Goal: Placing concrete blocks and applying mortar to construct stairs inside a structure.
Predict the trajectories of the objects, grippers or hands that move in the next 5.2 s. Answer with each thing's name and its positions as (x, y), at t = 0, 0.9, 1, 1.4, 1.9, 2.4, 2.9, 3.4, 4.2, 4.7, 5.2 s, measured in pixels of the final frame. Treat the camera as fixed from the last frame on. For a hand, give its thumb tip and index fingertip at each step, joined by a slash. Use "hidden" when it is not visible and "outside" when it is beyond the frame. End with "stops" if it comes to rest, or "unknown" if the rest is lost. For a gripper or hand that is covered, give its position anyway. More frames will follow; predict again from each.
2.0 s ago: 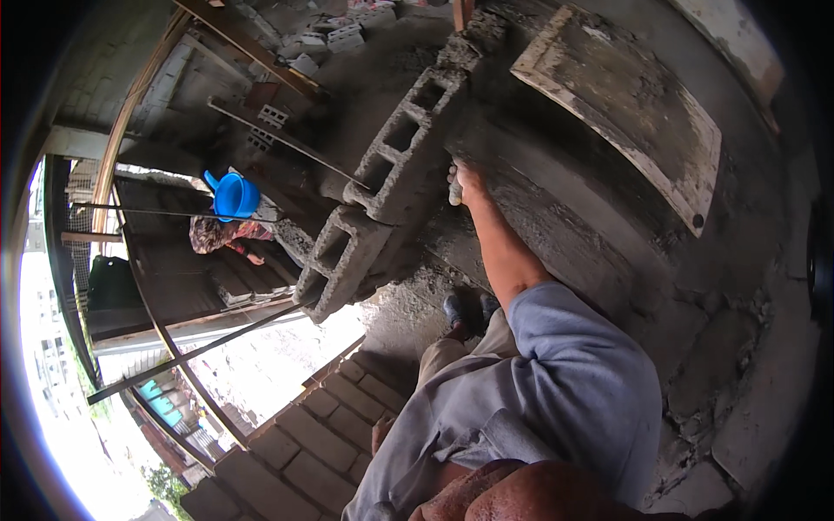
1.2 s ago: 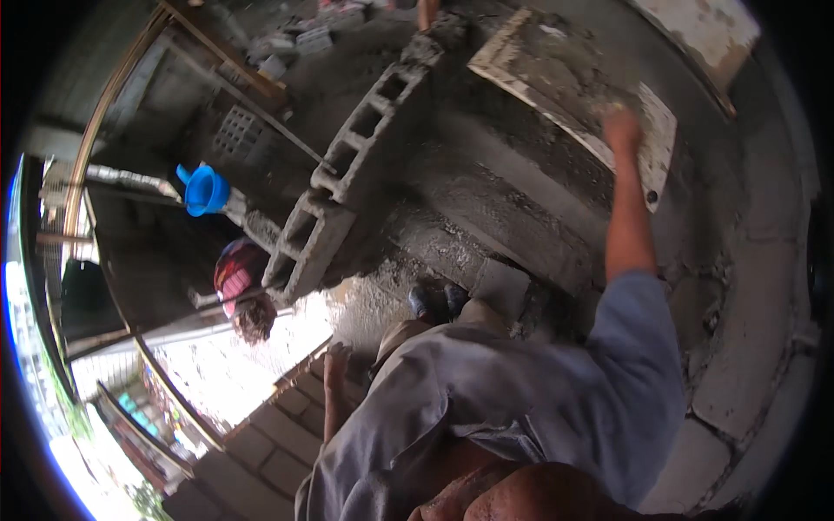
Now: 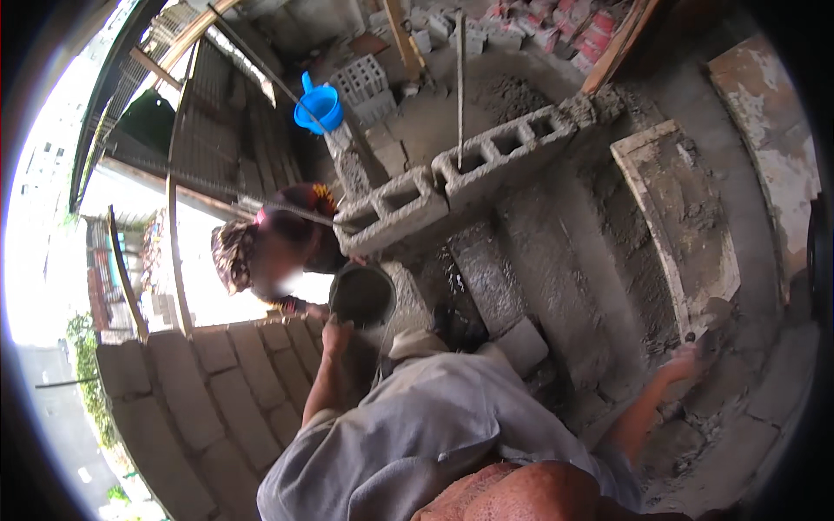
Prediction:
green plastic bucket: (361, 296) (353, 309) (354, 308) (354, 306) (351, 313) (361, 310) (405, 317) (483, 324) (698, 311) (739, 237) (734, 211)
left hand: (352, 317)/(341, 309) (398, 303)/(381, 298) (393, 305)/(373, 300) (413, 292)/(389, 295) (401, 303)/(393, 303) (381, 323)/(380, 322) (431, 329)/(429, 331) (513, 348)/(507, 340) (748, 255)/(728, 240) (704, 139)/(707, 151) (689, 137)/(689, 149)
right hand: (691, 344)/(687, 340) (570, 392)/(569, 392) (566, 394)/(566, 394) (574, 367)/(575, 365) (551, 347)/(551, 347) (440, 294)/(448, 302) (457, 312)/(457, 312) (537, 358)/(526, 358) (671, 362)/(660, 338) (775, 287)/(757, 309) (779, 246)/(776, 262)

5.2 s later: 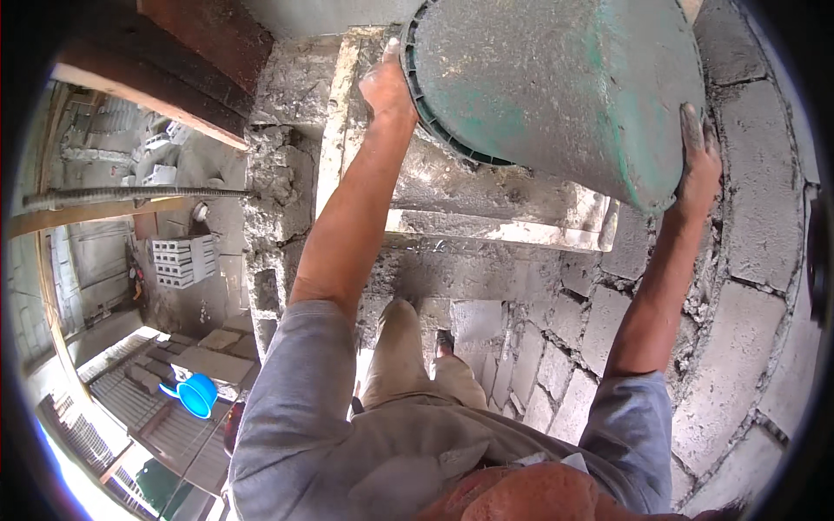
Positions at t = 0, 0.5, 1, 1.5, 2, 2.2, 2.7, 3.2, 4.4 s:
metal masonry trowel: (585, 203) (585, 203) (585, 203) (585, 203) (585, 203) (585, 203) (585, 203) (585, 203) (592, 185)
green plastic bucket: (554, 89) (622, 84) (708, 127) (617, 76) (491, 213) (465, 346) (456, 446) (420, 446) (378, 454)
left hand: (394, 41)/(410, 51) (448, 8)/outside unknown

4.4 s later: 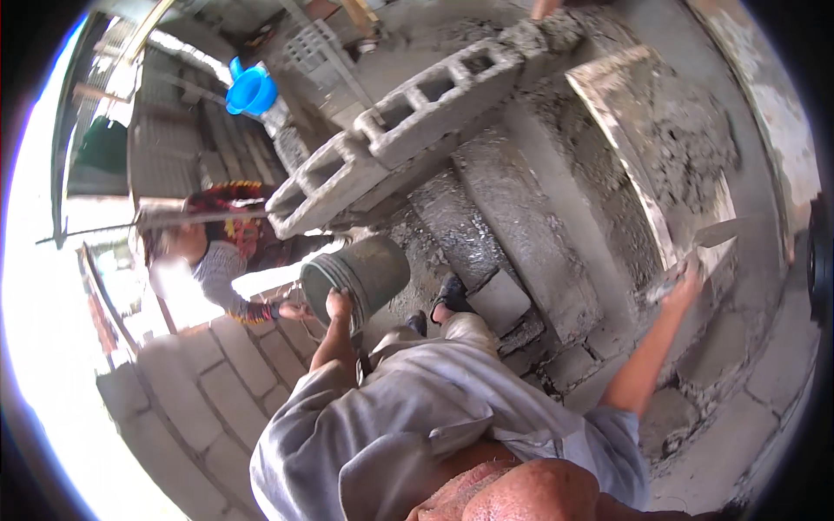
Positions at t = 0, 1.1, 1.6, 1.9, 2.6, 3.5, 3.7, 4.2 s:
metal masonry trowel: (713, 237) (469, 167) (434, 170) (421, 186) (723, 197) (733, 197) (720, 158) (713, 191)
green plastic bucket: (354, 280) (192, 135) (192, 135) (192, 135) (192, 135) (192, 135) (192, 135) hidden
left hand: (346, 284)/(341, 287) (310, 271)/(275, 257) (308, 218)/(278, 189) (314, 228)/(286, 202) (323, 283)/(316, 268) (328, 295)/(330, 289) (320, 278)/(326, 272) (337, 286)/(334, 277)
right hand: (694, 255)/(689, 262) (494, 161)/(494, 155) (457, 163)/(461, 155) (462, 189)/(466, 177) (732, 213)/(736, 219) (742, 213)/(742, 213) (716, 186)/(716, 185) (707, 217)/(708, 215)

